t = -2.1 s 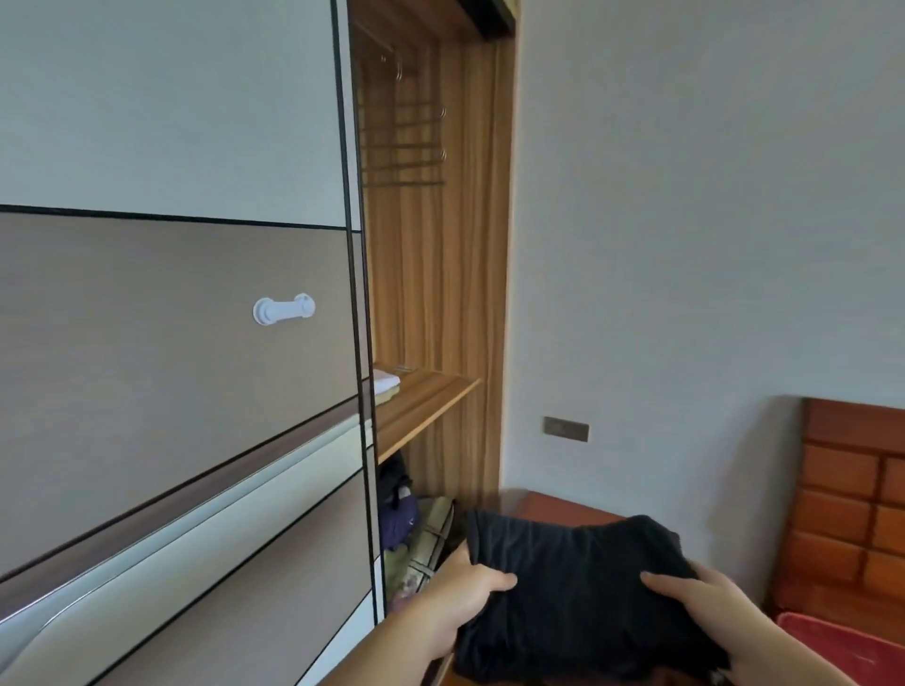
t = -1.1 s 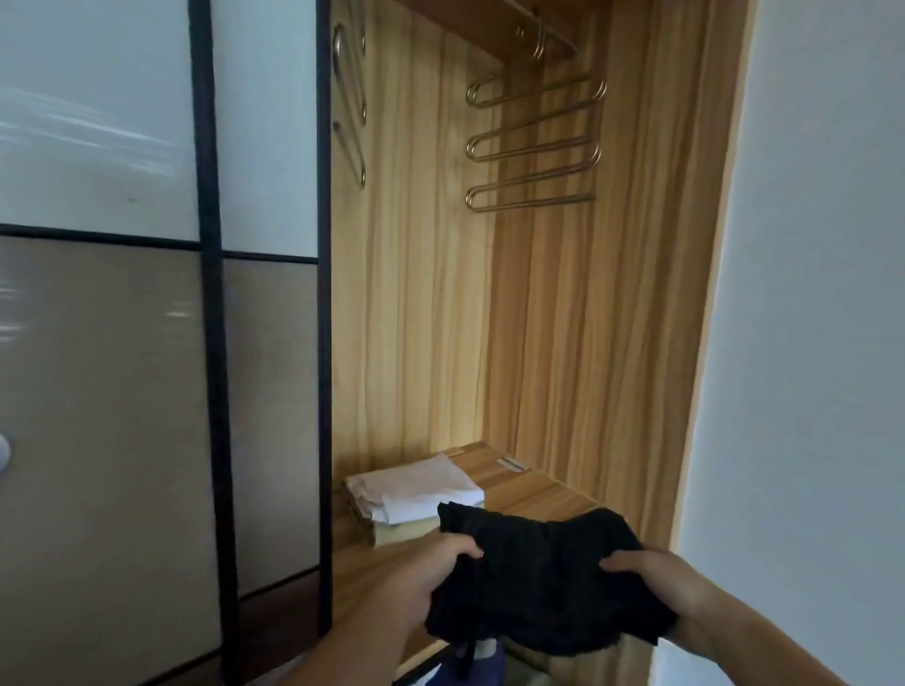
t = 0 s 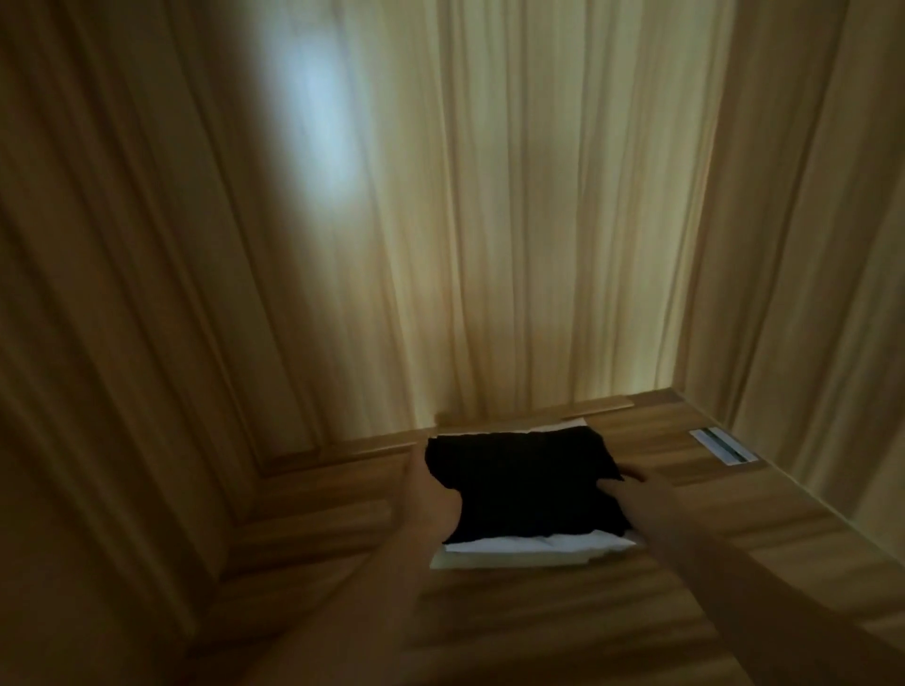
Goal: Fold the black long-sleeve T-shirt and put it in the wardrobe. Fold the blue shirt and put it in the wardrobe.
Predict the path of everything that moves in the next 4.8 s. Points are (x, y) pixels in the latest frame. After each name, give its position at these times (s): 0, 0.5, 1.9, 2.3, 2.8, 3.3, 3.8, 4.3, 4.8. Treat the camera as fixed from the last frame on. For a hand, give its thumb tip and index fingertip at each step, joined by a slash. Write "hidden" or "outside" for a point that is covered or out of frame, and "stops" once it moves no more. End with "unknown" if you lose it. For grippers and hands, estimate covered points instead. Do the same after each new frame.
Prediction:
black long-sleeve T-shirt: (526, 485) (454, 520) hidden hidden hidden hidden hidden hidden hidden
left hand: (452, 487)/(434, 439) (714, 623)/(719, 545) unknown
right hand: (597, 487)/(608, 471) outside unknown

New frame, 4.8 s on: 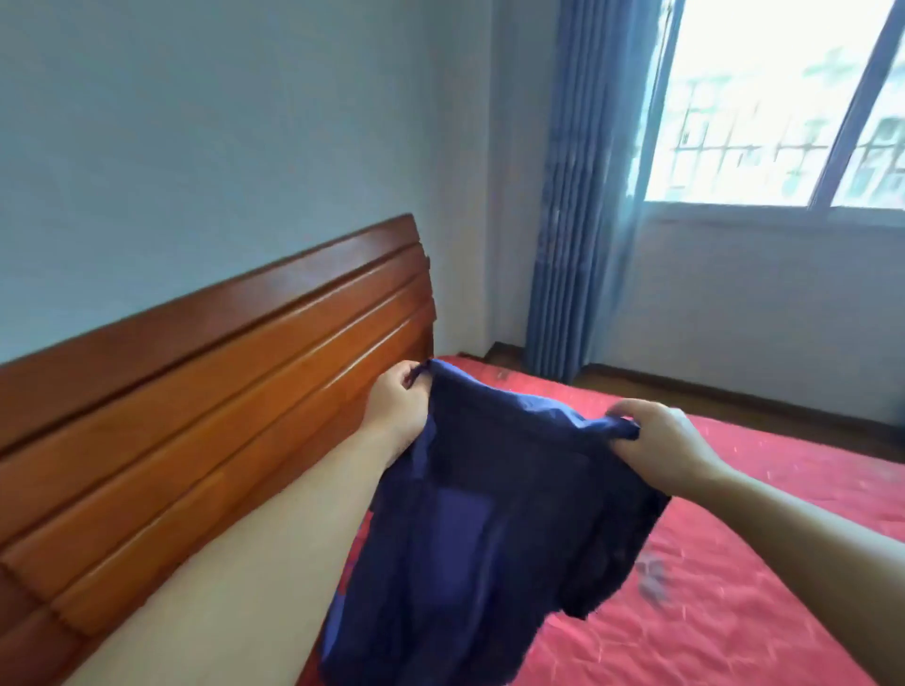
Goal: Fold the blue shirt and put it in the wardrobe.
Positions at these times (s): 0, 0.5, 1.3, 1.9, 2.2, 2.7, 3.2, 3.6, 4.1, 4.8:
blue button-up shirt: (488, 530) outside hidden outside outside outside outside outside outside hidden
left hand: (425, 372)/(434, 382) (705, 298)/(708, 333) outside outside outside outside outside outside outside outside
right hand: (615, 440)/(608, 438) outside outside outside outside outside outside outside outside outside

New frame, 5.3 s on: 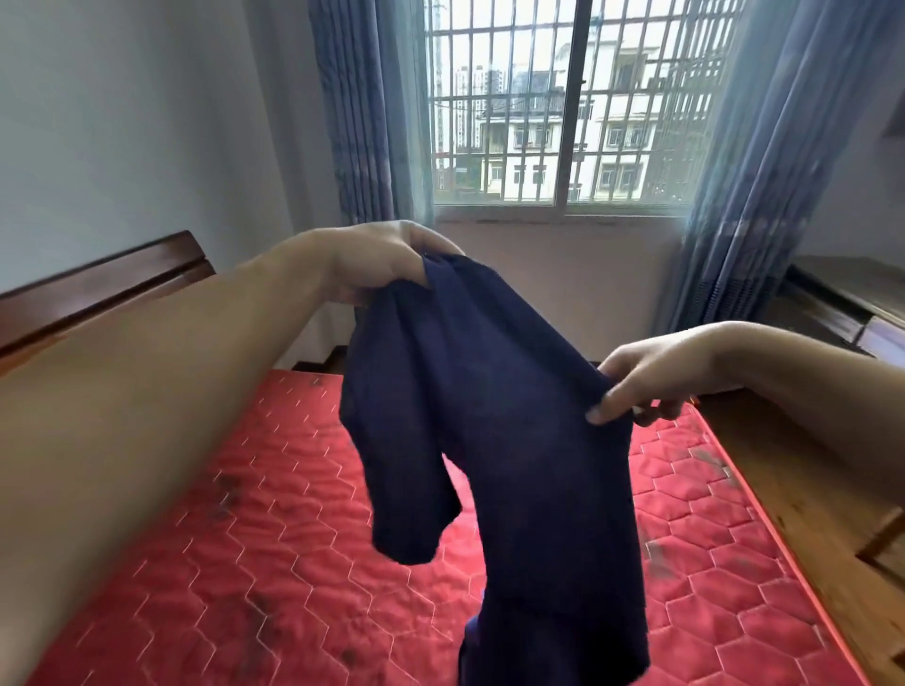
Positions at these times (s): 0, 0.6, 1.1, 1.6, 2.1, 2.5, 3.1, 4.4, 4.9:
blue button-up shirt: (523, 453) (553, 429) (537, 474) (467, 442) (438, 446) (432, 455) (540, 463) (564, 472) (554, 407)
left hand: (440, 301)/(472, 295) (369, 283)/(394, 295) (553, 280)/(570, 279) (402, 217)/(436, 232) (428, 197)/(467, 219) (375, 252)/(385, 263) (542, 295)/(552, 261) (448, 333)/(450, 327) (451, 285)/(449, 285)
right hand: (581, 422)/(600, 431) (617, 288)/(672, 298) (555, 267)/(569, 288) (544, 385)/(528, 384) (489, 376)/(444, 321) (491, 280)/(524, 325) (552, 239)/(510, 269) (683, 385)/(700, 383) (668, 286)/(669, 289)

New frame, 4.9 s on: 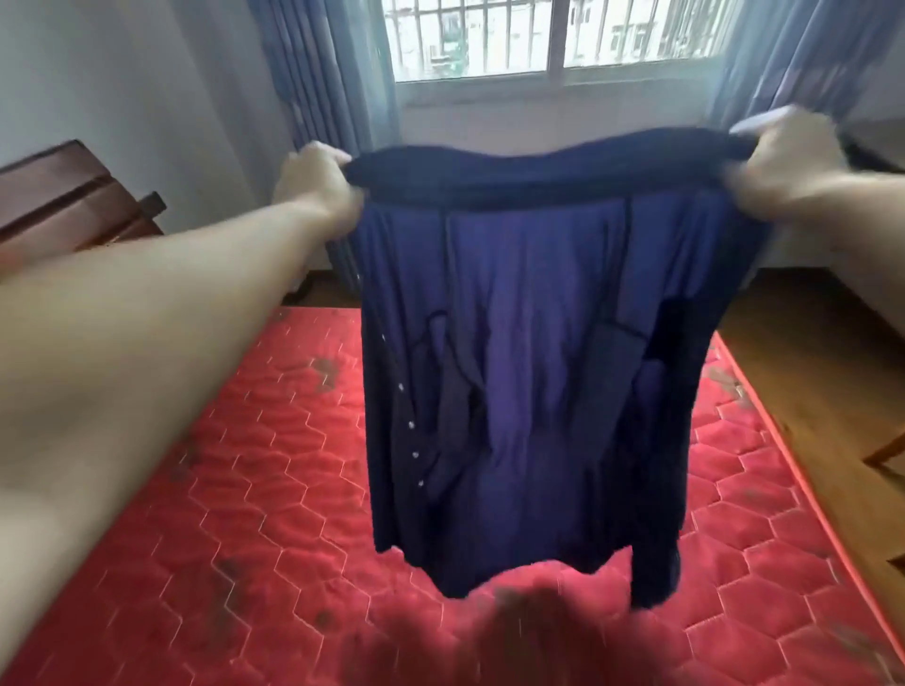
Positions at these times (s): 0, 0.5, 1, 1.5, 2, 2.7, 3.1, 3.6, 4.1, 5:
blue button-up shirt: (530, 368) (519, 320) (519, 556) (548, 682) (536, 679) outside outside outside outside (510, 508)
left hand: (366, 191)/(366, 191) (360, 209)/(364, 197) outside outside outside outside/(521, 684) outside (452, 631)/(457, 622) unknown
right hand: (713, 167)/(713, 172) (802, 211)/(780, 189) outside outside outside outside outside (639, 618)/(709, 679) unknown

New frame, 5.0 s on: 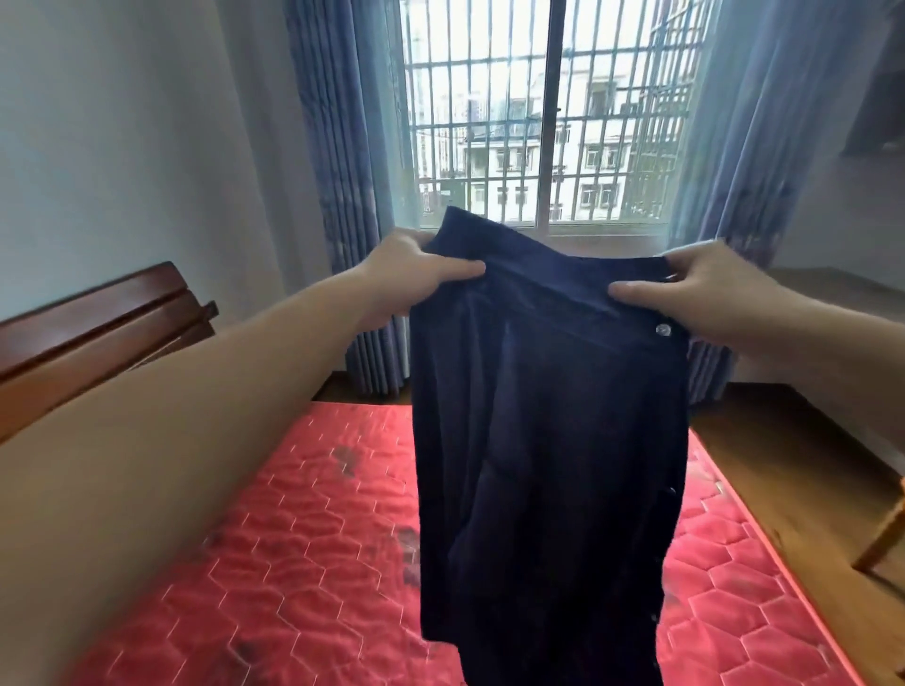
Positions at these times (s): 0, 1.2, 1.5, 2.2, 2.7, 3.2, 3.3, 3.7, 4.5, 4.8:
blue button-up shirt: (549, 467) (573, 475) (567, 520) (551, 403) (550, 639) outside outside outside stops
left hand: (485, 268)/(474, 260) (567, 322)/(575, 298) (544, 402)/(547, 389) (542, 342)/(547, 337) outside outside outside (505, 668)/(505, 650) outside outside
right hand: (605, 289)/(611, 296) (611, 349)/(604, 300) (575, 401)/(574, 398) (587, 347)/(609, 360) outside outside outside (535, 665)/(534, 667) outside outside

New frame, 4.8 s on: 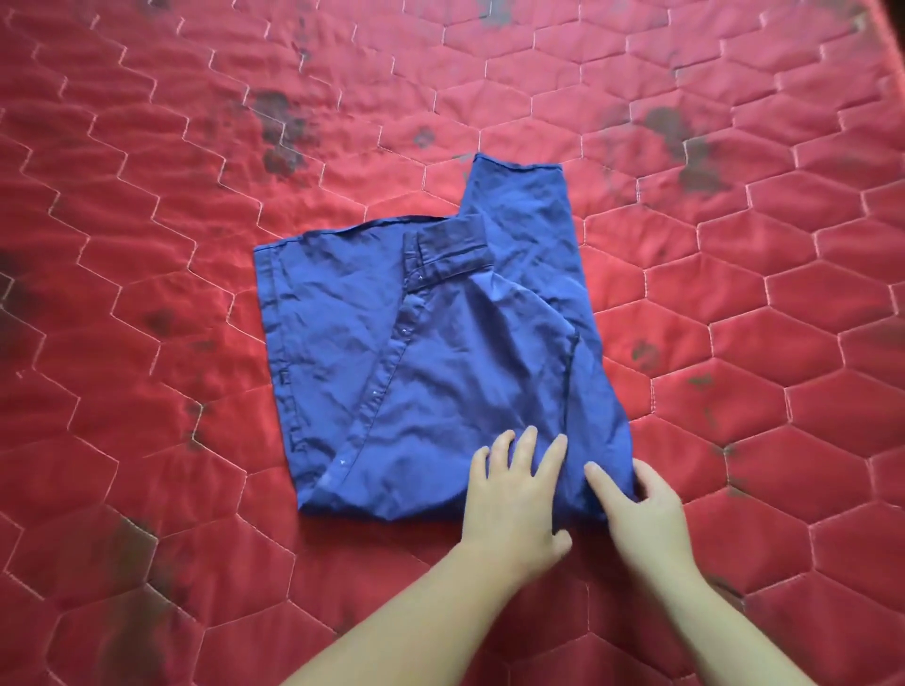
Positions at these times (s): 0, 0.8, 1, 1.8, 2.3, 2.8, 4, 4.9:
blue button-up shirt: (445, 368) (402, 379) (403, 382) (331, 409) (339, 397) (359, 382) (302, 400) (297, 394)
left hand: (561, 523)/(557, 428) (461, 464)/(458, 448) (485, 471)/(464, 431) (340, 489)/(335, 469) unknown
right hand: (589, 472)/(591, 467) (467, 350)/(497, 346) (479, 316)/(545, 314) (307, 337)/(310, 302) (274, 301)/(243, 252) (343, 231)/(363, 236) (318, 334)/(353, 315) (335, 301)/(363, 302)

